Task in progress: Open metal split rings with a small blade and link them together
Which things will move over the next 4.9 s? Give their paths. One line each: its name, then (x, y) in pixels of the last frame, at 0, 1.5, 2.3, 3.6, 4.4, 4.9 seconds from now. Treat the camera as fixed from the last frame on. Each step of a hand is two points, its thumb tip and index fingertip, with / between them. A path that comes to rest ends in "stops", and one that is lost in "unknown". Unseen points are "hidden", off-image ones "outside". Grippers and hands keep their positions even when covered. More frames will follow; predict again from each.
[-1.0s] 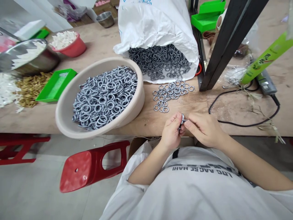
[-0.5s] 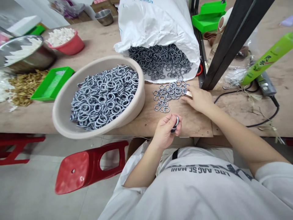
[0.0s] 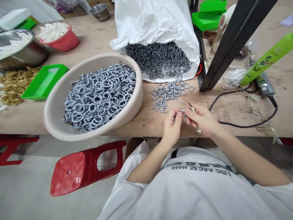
small blade with pale handle: (193, 111) (187, 122) (195, 97) (190, 121) (185, 93) (193, 111)
bunch of gray rings: (176, 119) (183, 122) (173, 124) (184, 126) (169, 122) (181, 124)
left hand: (182, 111)/(182, 115) (186, 115)/(183, 125) (176, 112)/(180, 117) (189, 120)/(188, 128) (168, 111)/(170, 116) (183, 109)/(182, 116)
right hand: (184, 107)/(186, 114) (187, 128)/(195, 132) (188, 100)/(188, 101) (190, 120)/(198, 126) (182, 96)/(185, 90) (184, 114)/(185, 114)

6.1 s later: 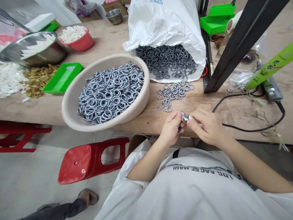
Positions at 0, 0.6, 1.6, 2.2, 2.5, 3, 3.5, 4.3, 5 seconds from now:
small blade with pale handle: (188, 118) (189, 117) (192, 111) (187, 119) (188, 120) (193, 113) (195, 115) (169, 87) (189, 105)
bunch of gray rings: (181, 123) (180, 130) (176, 118) (182, 126) (183, 126) (184, 128) (182, 126) (84, 99) hidden
left hand: (183, 111)/(183, 121) (183, 116)/(182, 125) (183, 111)/(184, 115) (185, 109)/(187, 116) (186, 110)/(187, 118) (185, 111)/(186, 120) (181, 110)/(184, 117) (96, 83)/(103, 86) (160, 109)/(161, 106)
right hand: (189, 120)/(191, 124) (183, 117)/(184, 115) (185, 110)/(186, 113) (187, 123)/(189, 122) (188, 121)/(192, 122) (186, 114)/(185, 112) (186, 117)/(186, 110) (160, 91)/(163, 88) (182, 107)/(183, 107)

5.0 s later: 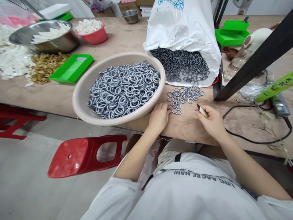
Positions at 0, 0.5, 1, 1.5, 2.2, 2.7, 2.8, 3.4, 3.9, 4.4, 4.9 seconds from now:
small blade with pale handle: (202, 111) (204, 126) (210, 111) (201, 124) (190, 107) (210, 115) (213, 117) (201, 125) (181, 110) (194, 113) (201, 126)
bunch of gray rings: hidden hidden (196, 122) (199, 126) (196, 120) (195, 117) (197, 118) (196, 122) (177, 127) (187, 123) (193, 123)
left hand: (171, 111)/(172, 107) (199, 121)/(196, 122) (196, 114)/(196, 127) (200, 118)/(198, 131) (174, 113)/(176, 113) (197, 115)/(198, 119) (197, 116)/(197, 121) (196, 117)/(193, 125) (178, 124)/(182, 126) (184, 117)/(187, 122) (195, 118)/(192, 129)
right hand: (195, 112)/(195, 112) (194, 124)/(194, 120) (202, 113)/(199, 118) (202, 124)/(205, 130) (185, 107)/(185, 112) (202, 114)/(201, 111) (201, 118)/(199, 111) (198, 130)/(205, 135) (178, 113)/(178, 108) (187, 113)/(189, 116) (196, 128)/(201, 131)

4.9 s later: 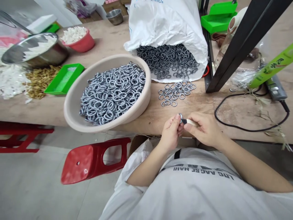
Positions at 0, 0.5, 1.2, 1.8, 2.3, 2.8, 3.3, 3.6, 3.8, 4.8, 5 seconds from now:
small blade with pale handle: (189, 122) (186, 101) (191, 109) (186, 123) (172, 101) (181, 109) (190, 117) (190, 116) (187, 114) (166, 104) (165, 102)
bunch of gray rings: (181, 119) (180, 128) (183, 120) (182, 122) (164, 127) (173, 129) (183, 132) (181, 131) (182, 131) (123, 105) (111, 100)
left hand: (181, 114)/(181, 125) (179, 125)/(181, 135) (184, 114)/(185, 122) (183, 114)/(181, 125) (165, 120)/(169, 126) (175, 114)/(177, 120) (189, 121)/(187, 130) (187, 122)/(185, 129) (186, 119)/(185, 130) (108, 99)/(117, 98) (116, 96)/(118, 96)
right hand: (184, 125)/(190, 126) (182, 105)/(186, 107) (182, 114)/(185, 115) (184, 128)/(192, 130) (169, 105)/(173, 103) (176, 112)/(182, 117) (183, 120)/(185, 121) (181, 121)/(183, 117) (183, 118)/(184, 119) (165, 109)/(166, 104) (165, 104)/(166, 104)

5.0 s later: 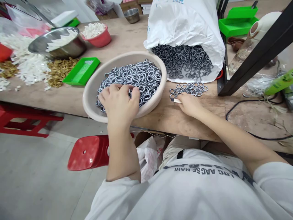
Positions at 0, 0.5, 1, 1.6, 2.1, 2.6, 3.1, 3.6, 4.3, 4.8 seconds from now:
small blade with pale handle: (177, 101) (208, 109) (206, 113) (197, 124) (193, 97) (200, 114) (200, 118) (196, 121) (187, 95) (205, 110)
bunch of gray rings: hidden (199, 112) (194, 119) (194, 120) (187, 120) (191, 122) (192, 118) (192, 120) (174, 118) (197, 116)
left hand: (135, 90)/(136, 90) (203, 113)/(204, 107) (192, 110)/(195, 126) (192, 110)/(191, 127) (186, 113)/(190, 115) (189, 111)/(194, 124) (193, 113)/(193, 124) (192, 115)/(192, 123) (175, 113)/(179, 114) (197, 113)/(196, 119)
right hand: (177, 102)/(178, 103) (200, 109)/(201, 110) (201, 116)/(200, 121) (196, 127)/(205, 133) (193, 100)/(196, 97) (195, 115)/(191, 115) (198, 119)/(201, 125) (195, 124)/(203, 129) (185, 98)/(187, 98) (198, 110)/(198, 118)

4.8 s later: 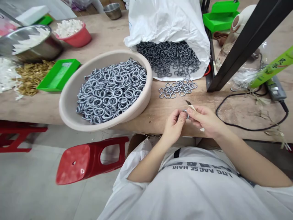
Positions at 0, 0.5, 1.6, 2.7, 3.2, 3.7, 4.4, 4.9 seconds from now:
small blade with pale handle: (192, 108) (194, 118) (193, 106) (185, 106) (168, 118) (174, 107) (176, 117) (175, 101)
bunch of gray rings: (185, 115) (186, 119) (183, 113) (182, 127) (161, 121) (165, 127) (169, 126) (168, 128)
left hand: (186, 112)/(185, 119) (188, 110)/(185, 121) (182, 109)/(185, 116) (180, 118)/(181, 131) (159, 113)/(163, 123) (165, 120)/(169, 133) (166, 119)/(172, 128) (163, 123)/(168, 133)
right hand: (186, 109)/(187, 117) (191, 121)/(198, 124) (186, 107)/(186, 111) (185, 109)/(188, 116) (166, 122)/(174, 125) (173, 112)/(181, 118) (166, 125)/(169, 117) (165, 105)/(170, 109)

